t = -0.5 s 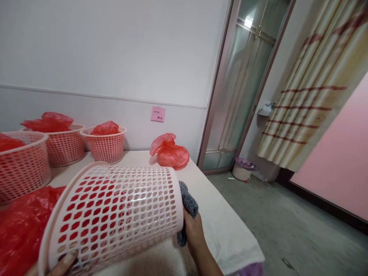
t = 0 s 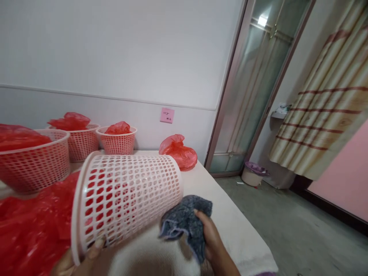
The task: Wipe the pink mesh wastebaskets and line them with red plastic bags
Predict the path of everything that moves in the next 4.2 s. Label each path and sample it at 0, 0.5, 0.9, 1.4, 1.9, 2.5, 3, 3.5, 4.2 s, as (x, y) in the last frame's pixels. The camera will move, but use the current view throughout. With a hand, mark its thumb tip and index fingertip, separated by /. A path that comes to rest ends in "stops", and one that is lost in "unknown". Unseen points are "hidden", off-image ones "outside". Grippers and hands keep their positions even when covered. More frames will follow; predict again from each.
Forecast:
pink mesh wastebasket: hidden (150, 209) (161, 201) (187, 209) (183, 209) stops
gray cleaning cloth: (187, 221) (217, 222) (217, 224) (225, 228) stops
red plastic bag: (60, 203) (60, 203) (60, 203) (60, 203) (60, 203) (105, 220) (89, 275) outside outside
right hand: (193, 209)/(187, 210) (226, 209)/(233, 217) (228, 213)/(236, 215) (196, 218)/(192, 213) (199, 222)/(197, 228) (201, 227)/(200, 230) (227, 241)/(227, 236) outside outside

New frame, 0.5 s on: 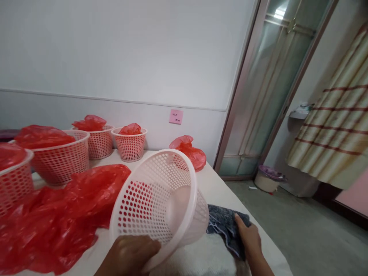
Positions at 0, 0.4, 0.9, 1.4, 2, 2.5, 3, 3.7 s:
pink mesh wastebasket: (161, 205) (172, 199) (196, 207) (193, 207) stops
gray cleaning cloth: (227, 225) (227, 227) (236, 232) stops
red plastic bag: (106, 193) (106, 193) (106, 193) (106, 193) (123, 211) (114, 254) outside outside
left hand: (157, 254)/(161, 263) (159, 236)/(170, 224) (176, 232)/(188, 217) (135, 224)/(139, 209) (125, 241)/(123, 240) outside outside outside
right hand: (236, 212)/(244, 221) (238, 216)/(248, 220) (205, 218)/(201, 214) (208, 223)/(206, 228) (210, 228)/(209, 231) (238, 244)/(237, 239) outside outside

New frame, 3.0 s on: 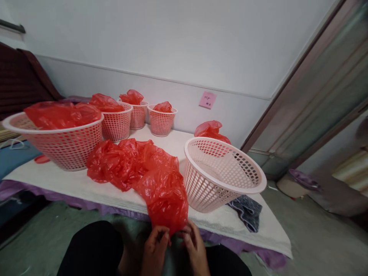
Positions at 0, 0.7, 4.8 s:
red plastic bag: (165, 199) (168, 216) (317, 183)
left hand: (169, 231)/(169, 234) (183, 267)/(185, 265) (227, 191)/(232, 185)
right hand: (185, 233)/(184, 220) (187, 238)/(181, 233) (267, 237)/(314, 215)

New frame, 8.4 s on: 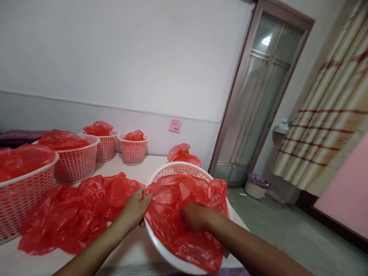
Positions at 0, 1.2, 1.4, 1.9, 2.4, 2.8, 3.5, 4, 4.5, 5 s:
pink mesh wastebasket: (187, 219) (194, 230) (193, 228) (190, 227) (191, 223) (192, 213) (189, 213) (194, 214) stops
red plastic bag: (185, 216) (187, 224) (187, 223) (183, 216) (184, 208) (186, 201) (187, 185) (190, 189) (190, 190) (193, 190)
left hand: (155, 193)/(150, 197) (192, 186)/(183, 184) (181, 176)/(174, 185) (162, 165)/(155, 172) (153, 177)/(154, 183) (151, 188)/(150, 191) (148, 191)/(147, 191) (185, 217)/(186, 203) (173, 220)/(181, 216) (178, 213)/(184, 213)
right hand: (183, 218)/(183, 217) (210, 180)/(204, 170) (210, 181)/(204, 170) (211, 182)/(204, 172) (209, 178)/(202, 170) (208, 178)/(203, 171) (217, 181)/(212, 181) (226, 194)/(223, 189) (226, 209)/(223, 199) (225, 212)/(223, 212)

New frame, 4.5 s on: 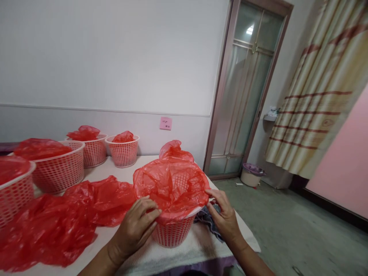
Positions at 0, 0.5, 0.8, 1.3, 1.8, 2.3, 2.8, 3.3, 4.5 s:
pink mesh wastebasket: (172, 211) (172, 211) (172, 211) (172, 211) (170, 206) (171, 209) (165, 211) (168, 213) (151, 230)
red plastic bag: (171, 186) (174, 186) (174, 182) (172, 185) (172, 184) (175, 190) (171, 198) (172, 208) (154, 223)
left hand: (153, 218)/(160, 213) (157, 211)/(163, 210) (152, 197)/(157, 198) (146, 215)/(150, 218) (135, 191)/(137, 195) (148, 201)/(148, 202) (120, 189)/(124, 196) (128, 200)/(130, 200) (136, 184)/(126, 194)
right hand: (208, 201)/(206, 191) (206, 204)/(204, 204) (207, 204)/(205, 206) (208, 209)/(204, 212) (209, 204)/(205, 204) (209, 191)/(211, 188) (202, 194)/(204, 188) (203, 199)/(203, 192) (202, 214)/(198, 201)

